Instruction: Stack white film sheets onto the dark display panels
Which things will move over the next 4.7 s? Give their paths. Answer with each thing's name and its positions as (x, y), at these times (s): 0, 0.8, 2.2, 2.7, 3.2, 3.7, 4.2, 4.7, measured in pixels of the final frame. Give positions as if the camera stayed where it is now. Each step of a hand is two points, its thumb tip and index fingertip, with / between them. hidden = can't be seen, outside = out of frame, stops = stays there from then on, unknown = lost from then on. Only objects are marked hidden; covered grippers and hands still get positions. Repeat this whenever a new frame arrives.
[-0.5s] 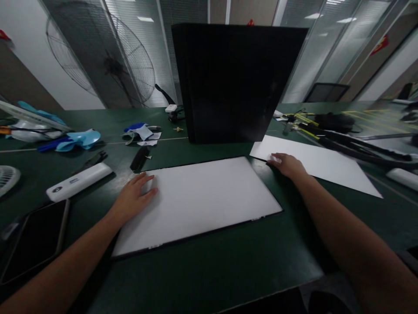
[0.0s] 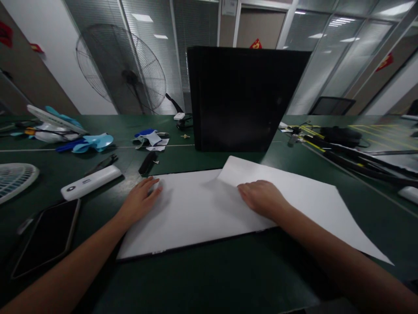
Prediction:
dark display panel: (199, 209) (199, 209) (199, 209) (217, 199) (236, 189) (238, 192) (263, 221) (332, 253)
opaque white film sheet: (297, 199) (202, 201) (207, 202) (222, 194) (236, 187) (229, 193) (261, 225) (314, 199)
left hand: (161, 188)/(160, 182) (157, 190)/(157, 179) (160, 194)/(160, 182) (166, 201)/(171, 185) (171, 206)/(186, 200) (175, 218)/(189, 209) (187, 245)/(200, 231) (168, 194)/(173, 181)
right hand: (242, 194)/(242, 193) (235, 197)/(237, 187) (263, 164)/(258, 169) unknown

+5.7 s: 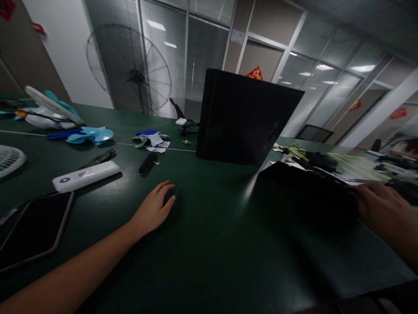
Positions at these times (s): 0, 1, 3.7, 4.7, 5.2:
dark display panel: (313, 190) hidden (209, 234) (230, 200) (230, 200)
opaque white film sheet: (294, 165) hidden (330, 196) stops
left hand: (174, 195)/(174, 187) (175, 196)/(173, 186) (161, 184)/(162, 184) (166, 198)/(160, 181) unknown

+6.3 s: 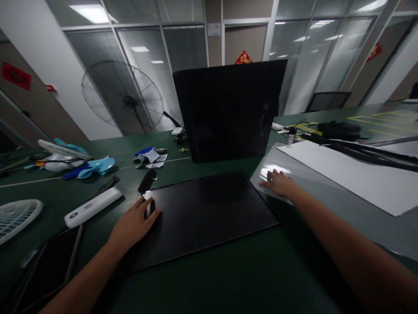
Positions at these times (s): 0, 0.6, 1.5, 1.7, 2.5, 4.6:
translucent film sheet: (323, 199) (290, 200) (210, 209) (207, 211) (207, 211) hidden
translucent film sheet: hidden (300, 174) (300, 174) (300, 174) (315, 179) (204, 214)
left hand: (159, 209)/(152, 200) (157, 205)/(155, 198) (164, 217)/(168, 202) (165, 212)/(166, 205) (161, 212)/(164, 200) (166, 213)/(163, 200)
right hand: (262, 183)/(267, 175) (240, 195)/(240, 182) (230, 205)/(226, 191) (266, 175)/(269, 165) (277, 175)/(286, 171) (239, 199)/(242, 193)

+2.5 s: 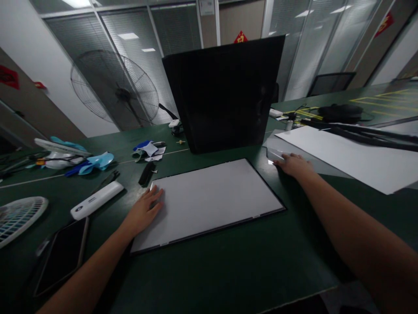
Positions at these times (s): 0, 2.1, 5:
translucent film sheet: (310, 161) (202, 201) (203, 200)
right hand: (275, 161)/(283, 157) (236, 186)/(239, 180) unknown

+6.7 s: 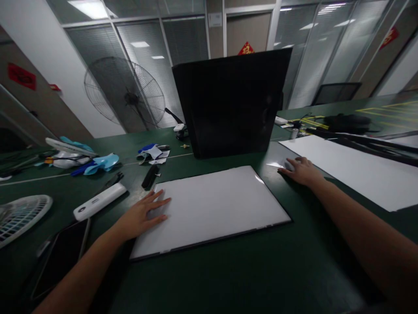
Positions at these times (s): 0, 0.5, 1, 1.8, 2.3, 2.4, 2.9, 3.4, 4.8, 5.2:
opaque white film sheet: (349, 167) (349, 167) (349, 167) (349, 167) (349, 167) (352, 167) (350, 177) (253, 208) (202, 204) (203, 206)
clear glossy film sheet: (304, 166) (306, 167) (276, 194) (208, 204) (206, 206) (206, 206) (206, 206) (206, 206) hidden hidden
left hand: (165, 218)/(168, 199) (164, 215)/(167, 195) (164, 213)/(166, 194) (164, 212)/(164, 192) (164, 211)/(167, 194) (163, 211)/(167, 194) (163, 212)/(165, 195) (162, 214)/(165, 196) (164, 208)/(164, 197) (162, 207)/(162, 197)
right hand: (280, 169)/(288, 161) (283, 167)/(290, 162) (231, 207)/(232, 195) (219, 235)/(216, 211) (291, 164)/(299, 155) (302, 164)/(313, 157) (292, 172)/(299, 170) (255, 225)/(237, 217) (226, 236)/(215, 232) (226, 241)/(216, 237)

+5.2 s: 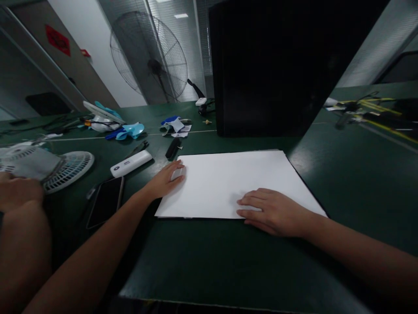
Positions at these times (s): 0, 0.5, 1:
right hand: (250, 220)/(239, 214) (247, 219)/(235, 207) (246, 228)/(238, 223)

